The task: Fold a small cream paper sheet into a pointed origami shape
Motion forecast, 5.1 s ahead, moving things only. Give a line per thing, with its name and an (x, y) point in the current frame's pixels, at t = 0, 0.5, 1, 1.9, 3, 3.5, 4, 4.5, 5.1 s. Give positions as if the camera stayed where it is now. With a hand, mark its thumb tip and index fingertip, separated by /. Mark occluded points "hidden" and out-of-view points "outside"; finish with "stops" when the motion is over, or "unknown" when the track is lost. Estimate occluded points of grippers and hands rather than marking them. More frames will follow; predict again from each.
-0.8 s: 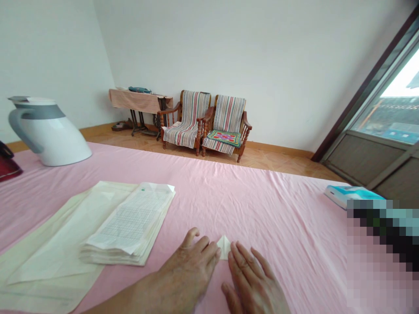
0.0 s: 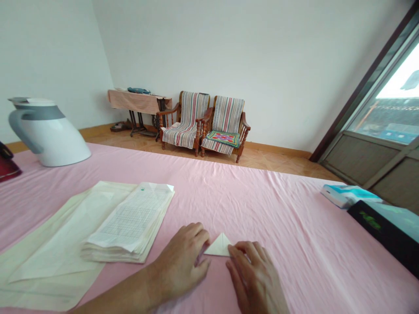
small folded cream paper: (220, 247) (219, 241) (218, 235) (222, 243) (225, 250) (227, 245) (227, 246) stops
left hand: (202, 256)/(208, 253) (218, 248)/(214, 248) (220, 242)/(218, 242) (213, 242)/(216, 233) (224, 254)/(227, 258) (222, 258)/(231, 259) (224, 263)/(229, 263) (218, 254)/(226, 258) (220, 266)/(224, 265)
right hand: (235, 261)/(226, 252) (229, 253)/(222, 252) (220, 250)/(218, 246) (230, 246)/(228, 232) (244, 263)/(224, 243) (239, 270)/(224, 262) (242, 277)/(223, 264) (239, 275)/(219, 258) (246, 257)/(233, 256)

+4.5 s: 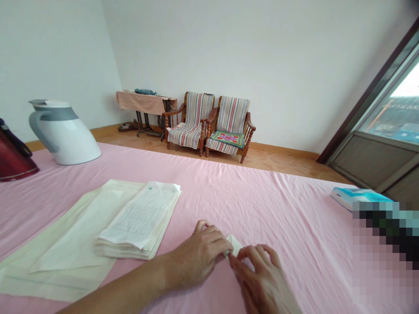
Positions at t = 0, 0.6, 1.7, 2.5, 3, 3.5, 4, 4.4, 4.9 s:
small folded cream paper: (234, 247) (234, 249) (237, 251) (229, 244) (228, 245) (228, 244) (227, 245) (227, 244) (230, 232)
left hand: (225, 254)/(233, 258) (228, 266)/(231, 265) (234, 268)/(233, 270) (227, 244)/(232, 248) (224, 241)/(227, 250) (227, 243)/(230, 251) (220, 235)/(220, 243) (218, 238)/(219, 244) (211, 220)/(208, 228)
right hand: (247, 277)/(226, 258) (253, 259)/(240, 257) (238, 239)/(237, 244) (237, 247)/(233, 255) (236, 245)/(232, 254) (235, 245)/(231, 253) (240, 244)/(238, 250) (240, 244)/(238, 250) (249, 232)/(251, 240)

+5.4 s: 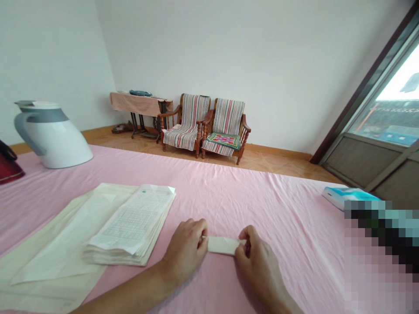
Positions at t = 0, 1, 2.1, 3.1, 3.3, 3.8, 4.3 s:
small folded cream paper: (223, 246) (225, 245) (224, 246) (225, 251) (224, 249) (228, 260) (231, 260)
left hand: (201, 239)/(204, 242) (216, 261)/(225, 252) (217, 259)/(213, 269) (212, 251)/(222, 249) (218, 251)/(223, 259) (221, 252)/(226, 257) (223, 254)/(225, 264)
right hand: (244, 246)/(240, 245) (240, 276)/(222, 251) (240, 270)/(232, 253) (248, 263)/(240, 267) (242, 271)/(234, 275) (244, 267)/(230, 256) (245, 269)/(234, 262)

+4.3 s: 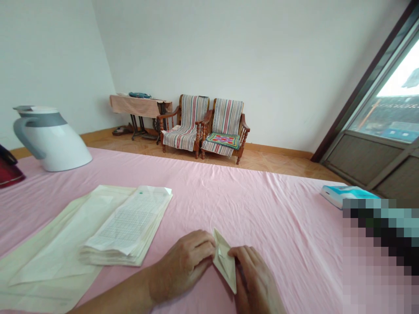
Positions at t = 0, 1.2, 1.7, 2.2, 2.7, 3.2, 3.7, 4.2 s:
small folded cream paper: (225, 260) (222, 261) (220, 261) (221, 256) (221, 250) (228, 240) (296, 205) (307, 199)
left hand: (216, 254)/(218, 264) (218, 264)/(219, 271) (221, 267)/(218, 273) (221, 266)/(223, 268) (208, 251)/(220, 254) (203, 236)/(212, 237) (204, 237)/(214, 242) (205, 241)/(214, 246)
right hand: (239, 268)/(228, 262) (242, 270)/(232, 265) (233, 291)/(226, 281) (237, 279)/(231, 295) (236, 274)/(233, 285) (246, 264)/(242, 275) (309, 220)/(307, 223) (309, 206)/(315, 208)

